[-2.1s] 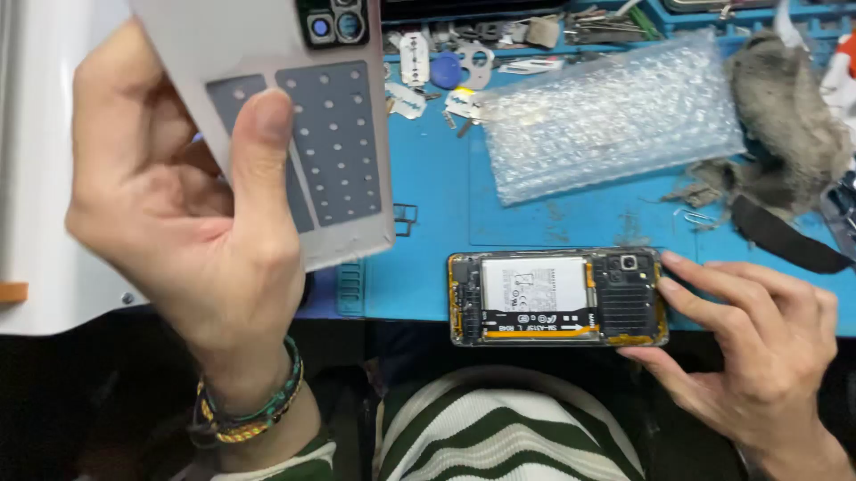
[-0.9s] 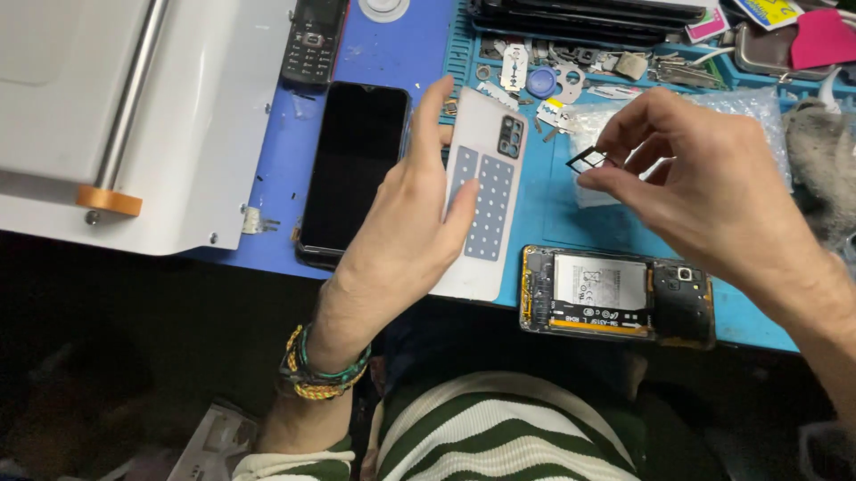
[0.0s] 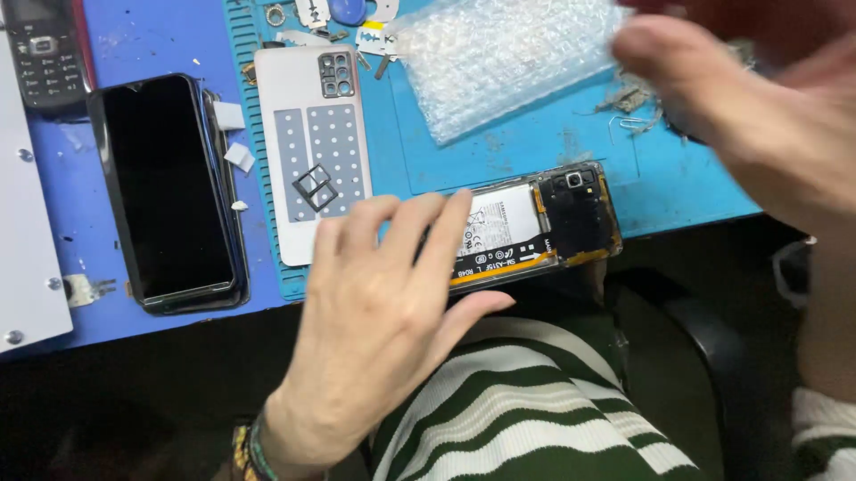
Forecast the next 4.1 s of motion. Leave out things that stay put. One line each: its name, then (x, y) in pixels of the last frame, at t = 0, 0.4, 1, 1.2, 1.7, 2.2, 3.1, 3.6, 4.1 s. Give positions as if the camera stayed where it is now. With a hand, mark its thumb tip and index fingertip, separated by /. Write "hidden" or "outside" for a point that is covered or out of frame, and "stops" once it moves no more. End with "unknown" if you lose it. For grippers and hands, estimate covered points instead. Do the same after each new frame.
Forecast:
opened phone with exposed battery: (508, 230) (513, 240) (567, 232) (555, 228) (562, 219) (597, 186) (539, 142) (525, 157) (515, 166)
left hand: (506, 294)/(456, 189) (510, 292)/(494, 156) (516, 219)/(553, 195) (509, 215)/(550, 192) (524, 215)/(556, 183) (620, 259)/(561, 124) (522, 137)/(503, 21) (413, 125)/(455, 13) (370, 137)/(445, 26)
right hand: (629, 36)/(628, 26) (645, 274)/(641, 257) (651, 255)/(642, 239) (649, 249)/(639, 225) (661, 237)/(652, 210) (737, 161)/(741, 127) (551, 246)/(563, 75) (534, 231)/(549, 73) (525, 298)/(540, 89)

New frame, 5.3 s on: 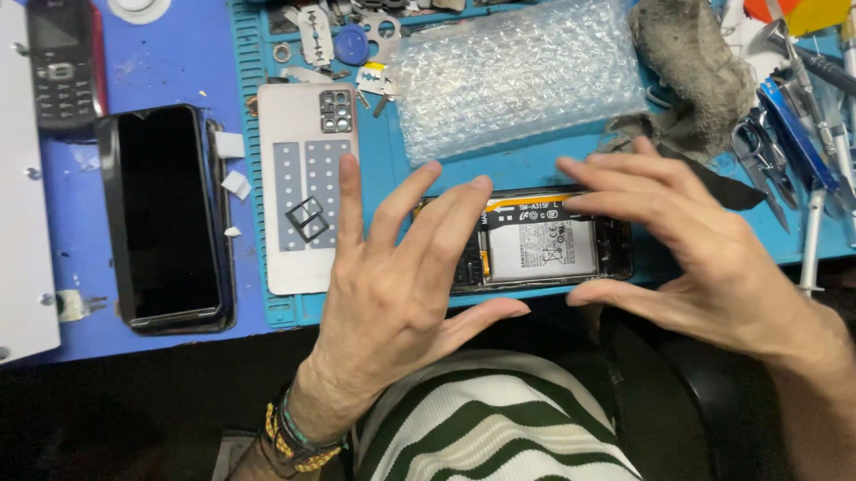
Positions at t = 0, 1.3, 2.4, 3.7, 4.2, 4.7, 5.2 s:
opened phone with exposed battery: (522, 240) (547, 224) stops
left hand: (530, 300)/(480, 185) (502, 287)/(460, 188) (489, 293)/(453, 193) (489, 300)/(453, 200) (489, 303)/(448, 198) (493, 294)/(452, 213) (478, 283)/(455, 233)
right hand: (581, 308)/(571, 209) (546, 282)/(537, 274) (532, 290)/(506, 277) (528, 272)/(505, 259) (537, 284)/(496, 274) (539, 295)/(507, 274) (538, 289)/(523, 272)

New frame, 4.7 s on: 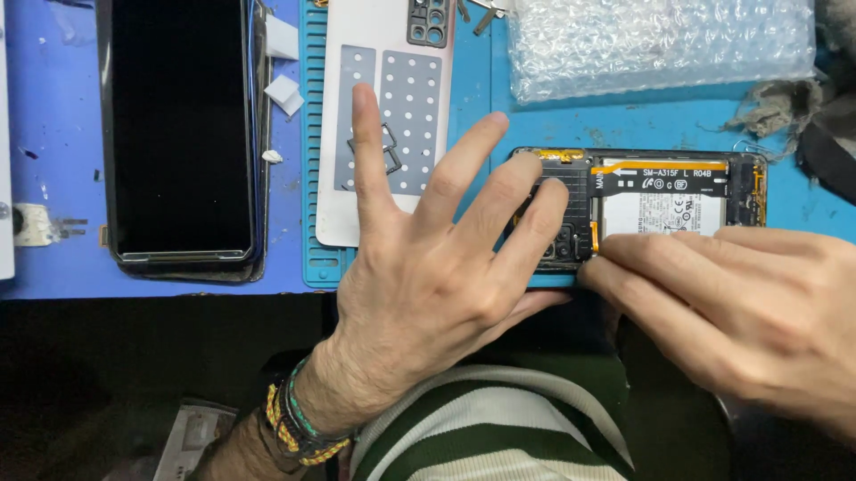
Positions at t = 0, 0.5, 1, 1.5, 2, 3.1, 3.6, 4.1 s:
left hand: (589, 287)/(554, 175) (569, 270)/(553, 202) (566, 270)/(549, 203) (569, 267)/(548, 198) (560, 267)/(544, 201) (572, 266)/(551, 201) (598, 283)/(570, 219) (592, 290)/(568, 246)
right hand: (630, 294)/(591, 263) (620, 286)/(608, 262) (627, 281)/(593, 265) (629, 253)/(622, 245) (685, 275)/(685, 270) (621, 258)/(631, 253) (802, 312)/(811, 323) (802, 232)/(774, 223)

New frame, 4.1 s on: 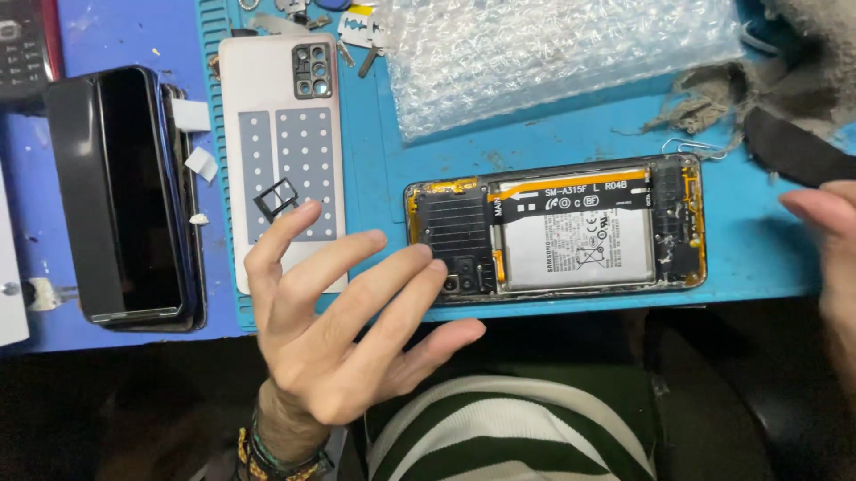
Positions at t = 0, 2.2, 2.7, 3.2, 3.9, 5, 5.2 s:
left hand: (483, 312)/(447, 271) (663, 320)/(660, 179) (670, 319)/(703, 171) (685, 302)/(659, 218) (662, 276)/(659, 233) (651, 264)/(658, 223) (653, 262)/(661, 221)
right hand: (821, 206)/(789, 199) outside (837, 336)/outside outside outside outside outside

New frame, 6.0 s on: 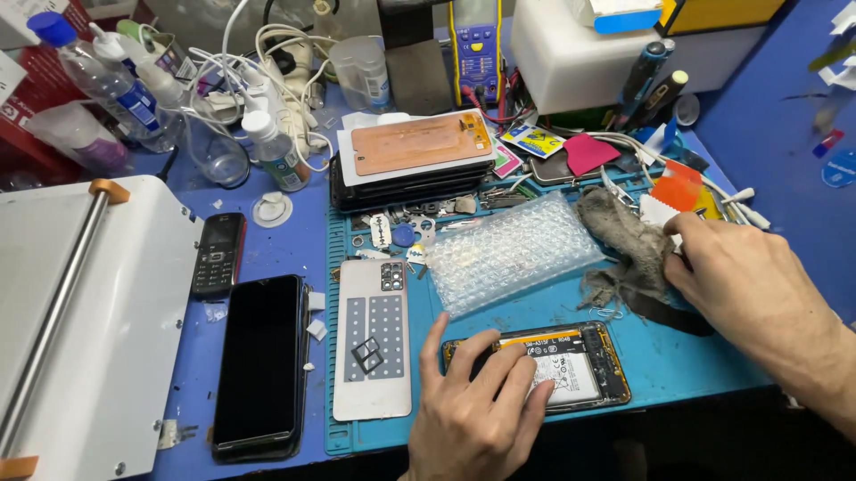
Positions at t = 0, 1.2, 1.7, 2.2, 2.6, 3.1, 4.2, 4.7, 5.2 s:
opened phone with exposed battery: (535, 370) (535, 370) (535, 370) (535, 370) (522, 356) (515, 348) stops
dark metal tweezers: hidden hidden hidden (768, 319) (663, 305) (685, 335) (666, 332) stops
left hand: (547, 387)/(533, 370) (559, 378)/(549, 360) (554, 378)/(544, 363) (563, 372)/(547, 342) (590, 364)/(583, 331) (588, 357)/(586, 353) (575, 359)/(577, 352) stops
right hand: (678, 263)/(687, 231) (697, 250)/(695, 219) (716, 208)/(723, 232) (756, 329)/(754, 308) (647, 312)/(661, 288) (695, 334)/(690, 324) (663, 326)/(672, 320) stops

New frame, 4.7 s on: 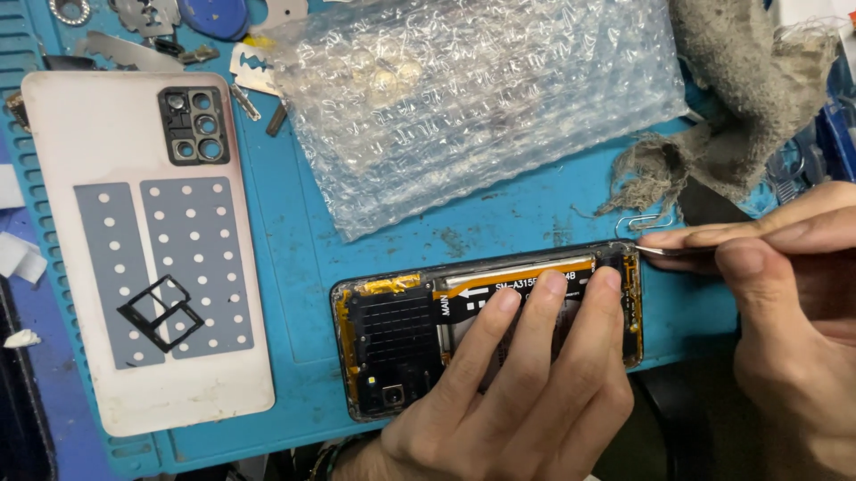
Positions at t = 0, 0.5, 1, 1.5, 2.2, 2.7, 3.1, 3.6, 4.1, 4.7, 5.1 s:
dark metal tweezers: (749, 251) (753, 254) (745, 252) (743, 244) (747, 240) (744, 240) (741, 241) (756, 236) (741, 218) (745, 197) (750, 200)
right hand: (742, 243)/(778, 232) (747, 243)/(773, 236) (740, 239)/(774, 234) (728, 234)/(760, 230) (738, 228)/(769, 222) (724, 228)/(762, 226) (718, 236)/(763, 226) (761, 231)/(762, 218) (715, 213)/(751, 200) (721, 185)/(746, 162) (727, 188)/(765, 161)

